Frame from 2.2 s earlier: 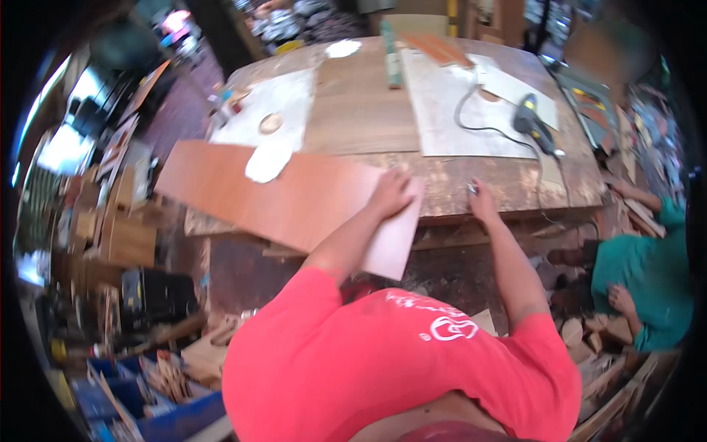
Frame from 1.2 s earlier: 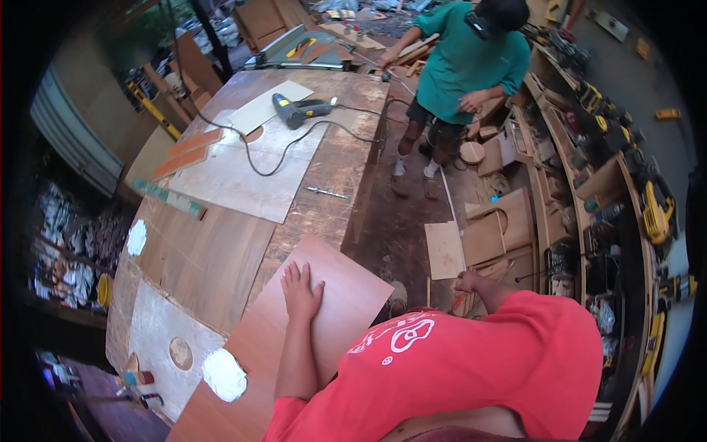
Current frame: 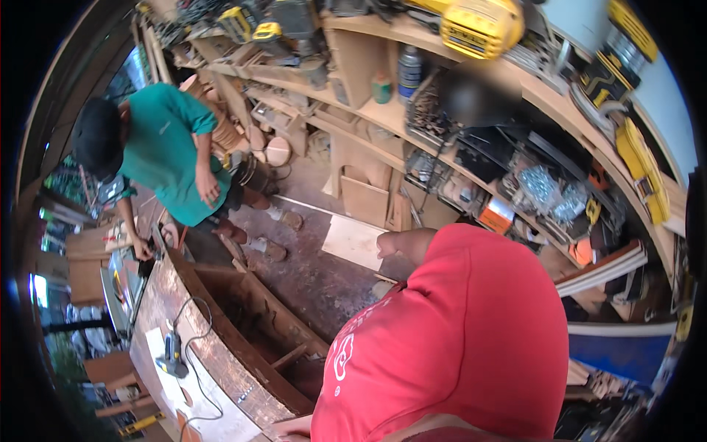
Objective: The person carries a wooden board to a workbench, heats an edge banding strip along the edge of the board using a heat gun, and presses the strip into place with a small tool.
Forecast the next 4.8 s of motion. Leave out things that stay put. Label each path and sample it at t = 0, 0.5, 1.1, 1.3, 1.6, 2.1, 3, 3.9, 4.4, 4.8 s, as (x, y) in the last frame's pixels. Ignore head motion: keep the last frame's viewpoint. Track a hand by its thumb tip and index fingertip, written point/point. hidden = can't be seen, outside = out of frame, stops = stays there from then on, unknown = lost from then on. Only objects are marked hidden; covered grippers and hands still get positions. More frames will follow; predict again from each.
left hand: (280, 418)/(277, 419) (270, 408)/(266, 407) (272, 405)/(266, 404) (269, 403)/(263, 401) (264, 400)/(258, 399) (271, 405)/(263, 405) (281, 416)/(271, 418) outside outside outside
right hand: (379, 257)/(386, 250) (406, 290)/(413, 284) (430, 313)/(438, 306) (432, 315)/(440, 308) (434, 307)/(442, 301) (434, 302)/(442, 301) (388, 286)/(393, 282) (335, 343)/(334, 338) (370, 324)/(370, 315) (384, 317)/(386, 312)

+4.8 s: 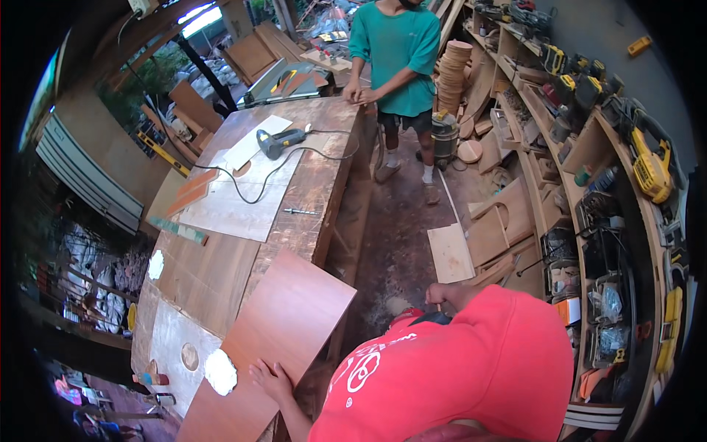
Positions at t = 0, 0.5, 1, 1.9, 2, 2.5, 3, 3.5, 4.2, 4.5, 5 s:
left hand: (277, 363)/(257, 358) (273, 363)/(255, 362) (277, 349)/(260, 354) (296, 335)/(277, 341) (302, 336)/(282, 339) (304, 371)/(288, 365) outside outside outside outside outside
right hand: (426, 300)/(430, 300) (391, 270)/(395, 270) (401, 251)/(407, 250) (363, 233)/(369, 232) (351, 220)/(360, 222) (285, 269)/(273, 260) (272, 361)/(253, 350) (253, 395)/(239, 390) (240, 376)/(235, 366) (222, 394)/(218, 381) outside

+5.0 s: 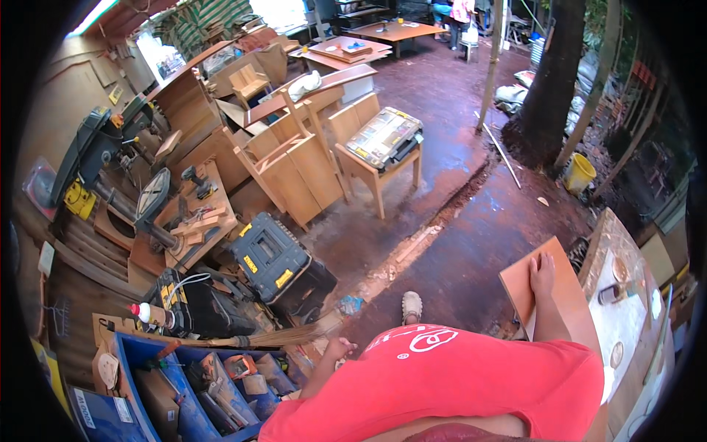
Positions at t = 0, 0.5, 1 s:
left hand: (355, 342)/(350, 348) (335, 285)/(333, 289) (350, 206)/(346, 212)
right hand: (534, 257)/(543, 248) (445, 196)/(446, 195) (494, 238)/(495, 247)

